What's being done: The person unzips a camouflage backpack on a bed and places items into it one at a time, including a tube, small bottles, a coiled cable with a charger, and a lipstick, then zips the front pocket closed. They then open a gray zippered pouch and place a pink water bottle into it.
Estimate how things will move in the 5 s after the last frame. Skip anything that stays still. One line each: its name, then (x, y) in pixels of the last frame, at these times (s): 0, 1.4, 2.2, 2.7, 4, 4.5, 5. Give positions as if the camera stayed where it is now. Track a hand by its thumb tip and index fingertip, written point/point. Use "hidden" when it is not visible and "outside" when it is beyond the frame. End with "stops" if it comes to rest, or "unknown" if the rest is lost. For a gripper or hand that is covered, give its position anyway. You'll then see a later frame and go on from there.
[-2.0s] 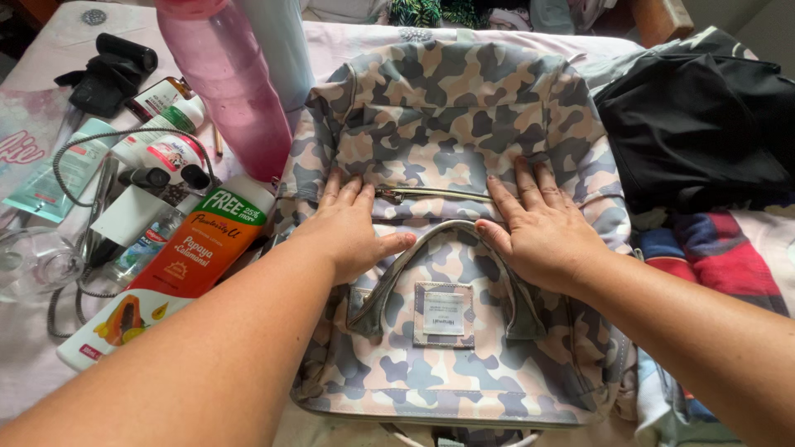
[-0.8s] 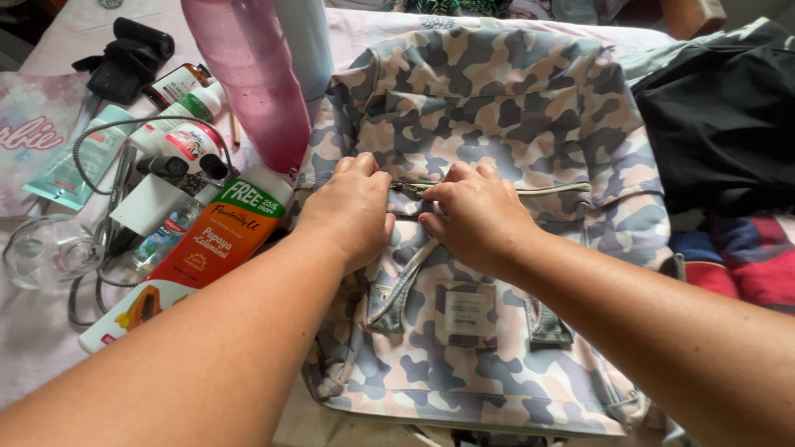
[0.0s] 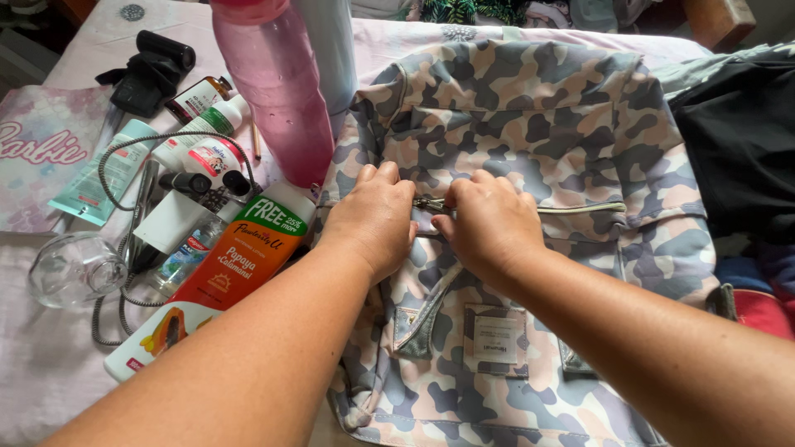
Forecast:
camouflage backpack: (515, 248) (514, 248) (501, 247) (501, 246) (500, 246) (501, 245) (494, 248)
left hand: (415, 230)/(408, 202) (406, 221)/(406, 206) (389, 225)/(409, 195) (387, 228)/(408, 193) (384, 233)/(408, 191) (402, 234)/(415, 189) (509, 249)/(575, 189)
right hand: (435, 223)/(450, 206) (478, 207)/(485, 220) (577, 207)/(584, 214) (625, 202)/(639, 205) (595, 215)/(621, 234) (598, 200)/(607, 226) (608, 194)/(612, 207)

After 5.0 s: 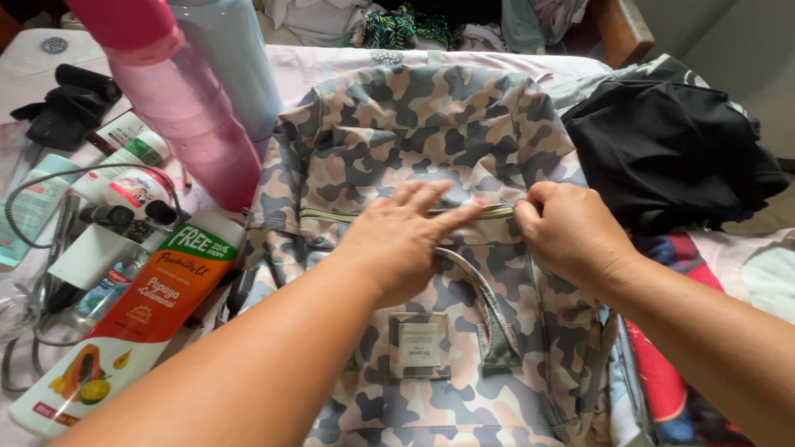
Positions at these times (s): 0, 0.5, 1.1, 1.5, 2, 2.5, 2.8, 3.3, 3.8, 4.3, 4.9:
left hand: (432, 258)/(487, 200) (476, 259)/(504, 203) (489, 243)/(510, 209) (505, 237)/(496, 195) (498, 210)/(483, 205) (466, 223)/(464, 218) (457, 230)/(450, 223) (429, 218)/(414, 215) (342, 206)/(334, 211) (282, 205)/(269, 205) (278, 205)/(257, 206)
right hand: (519, 202)/(527, 214) (520, 204)/(526, 214) (499, 242)/(515, 220) (514, 207)/(513, 194) (512, 232)/(509, 198) (516, 229)/(513, 208) (518, 229)/(515, 211) (519, 229)/(517, 214) (520, 229)/(518, 214) (519, 228)/(519, 212) (459, 244)/(439, 210)

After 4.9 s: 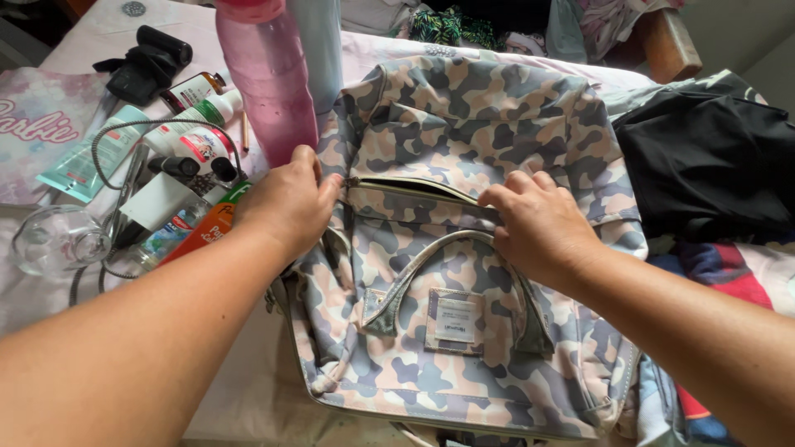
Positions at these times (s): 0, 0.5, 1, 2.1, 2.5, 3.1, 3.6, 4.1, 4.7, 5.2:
camouflage backpack: (472, 242) (468, 237) (452, 237) (443, 234) (468, 237) (476, 234) (472, 235) (469, 236) (476, 235) (470, 232)
small clear sanitizer bottle: (171, 235) (171, 235) hidden (367, 148) (445, 167) (428, 173) hidden hidden hidden hidden
left hand: (333, 178)/(311, 177) (238, 189)/(228, 177) (220, 206)/(217, 180) (390, 143)/(386, 100) (393, 225)/(416, 204) (388, 204)/(419, 143) (394, 199)/(431, 133) (400, 198)/(433, 146) (389, 213)/(427, 155) (386, 196)/(401, 172)
right hand: (499, 234)/(482, 201) (442, 242)/(424, 223) (401, 227)/(380, 208) (373, 171)/(386, 115) (453, 143)/(475, 131) (448, 222)/(427, 196) (434, 209)/(422, 162) (438, 214)/(417, 179) (451, 212)/(443, 189) (417, 209)/(424, 209)

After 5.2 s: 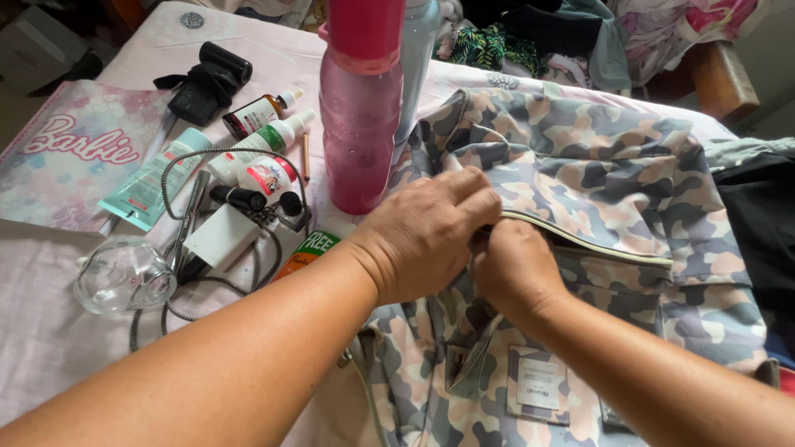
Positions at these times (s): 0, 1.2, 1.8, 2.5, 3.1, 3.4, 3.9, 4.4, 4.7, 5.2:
camouflage backpack: (556, 283) (554, 282) (554, 282) (554, 282) (554, 282) (552, 294) (554, 295) (547, 287) stops
mint green tube: (158, 180) (205, 147) (172, 120) (316, 157) (507, 259) (532, 284) (532, 237) (536, 199) hidden hidden
left hand: (470, 240)/(491, 215) (199, 174)/(196, 145) (166, 158)/(144, 142) (271, 185)/(274, 140) (437, 252)/(450, 243) (451, 270)/(488, 239) (449, 224)/(508, 170) (467, 233)/(512, 172) (456, 255)/(499, 207) (426, 272)/(466, 232)
right hand: (481, 245)/(484, 244) (279, 224)/(262, 176) (261, 218)/(266, 142) (337, 125)/(353, 131) (557, 223)/(542, 237) (582, 245)/(568, 258) (590, 233)/(573, 238) (554, 202)/(543, 192) (564, 210)/(552, 199) (554, 235)/(544, 222)

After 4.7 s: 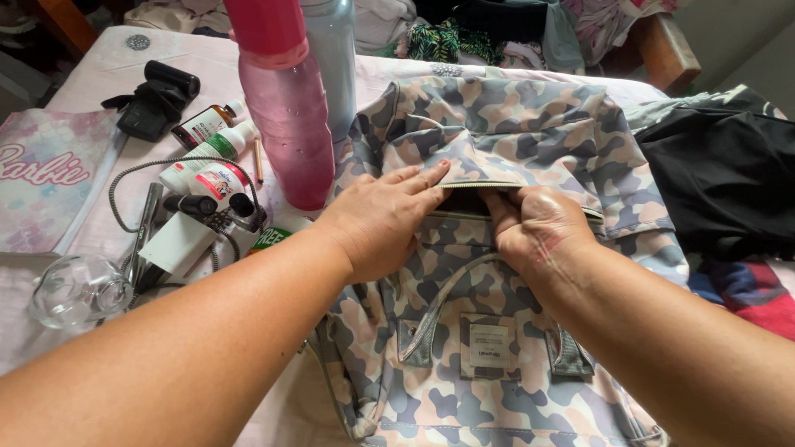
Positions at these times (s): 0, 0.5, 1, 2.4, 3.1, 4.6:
amber glass bottle: (205, 125) (205, 125) (205, 125) (205, 125) (206, 118) (174, 114)
white spray bottle with green label: (211, 153) (211, 153) (211, 153) (211, 153) (223, 144) (210, 179)
left hand: (408, 240)/(442, 189) (384, 259)/(420, 218) (387, 220)/(391, 217) (205, 139)/(197, 113) (250, 174)/(235, 142) (264, 209)/(232, 146)
right hand: (513, 186)/(501, 177) (507, 211)/(496, 199) (456, 229)/(441, 229) (218, 164)/(221, 156) (237, 171)/(232, 169) (236, 153)/(241, 162)

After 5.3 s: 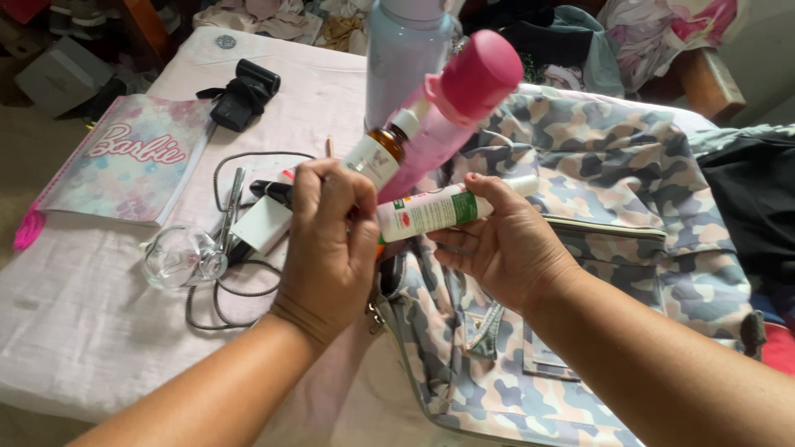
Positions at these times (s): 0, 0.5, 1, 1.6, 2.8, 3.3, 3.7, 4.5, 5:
camouflage backpack: (565, 263) (565, 263) (565, 263) (550, 267) (552, 265) (547, 267) (550, 265) (549, 273) (544, 269)
amber glass bottle: (379, 153) (460, 201) (517, 216) (528, 245) hidden hidden hidden hidden hidden
white spray bottle with green label: (447, 207) (510, 236) (562, 252) (582, 284) (573, 227) (553, 232) (563, 215) (535, 216) (536, 218)
pink water bottle: (441, 118) (438, 177) (438, 177) (416, 169) (418, 159) stops
left hand: (361, 219)/(365, 202) (443, 237)/(446, 229) (506, 254)/(514, 240) (479, 250)/(501, 209) (479, 235)/(521, 170) (483, 231)/(523, 178) (476, 248)/(511, 200) (485, 243)/(506, 210) (475, 248)/(537, 231)
right hand: (473, 177)/(452, 195) (530, 197)/(508, 196) (565, 195)/(547, 201) (573, 234)/(575, 239) (600, 196)/(585, 196) (579, 193)/(571, 192) (593, 181)/(576, 172) (579, 200)/(565, 194) (577, 219)/(555, 224)

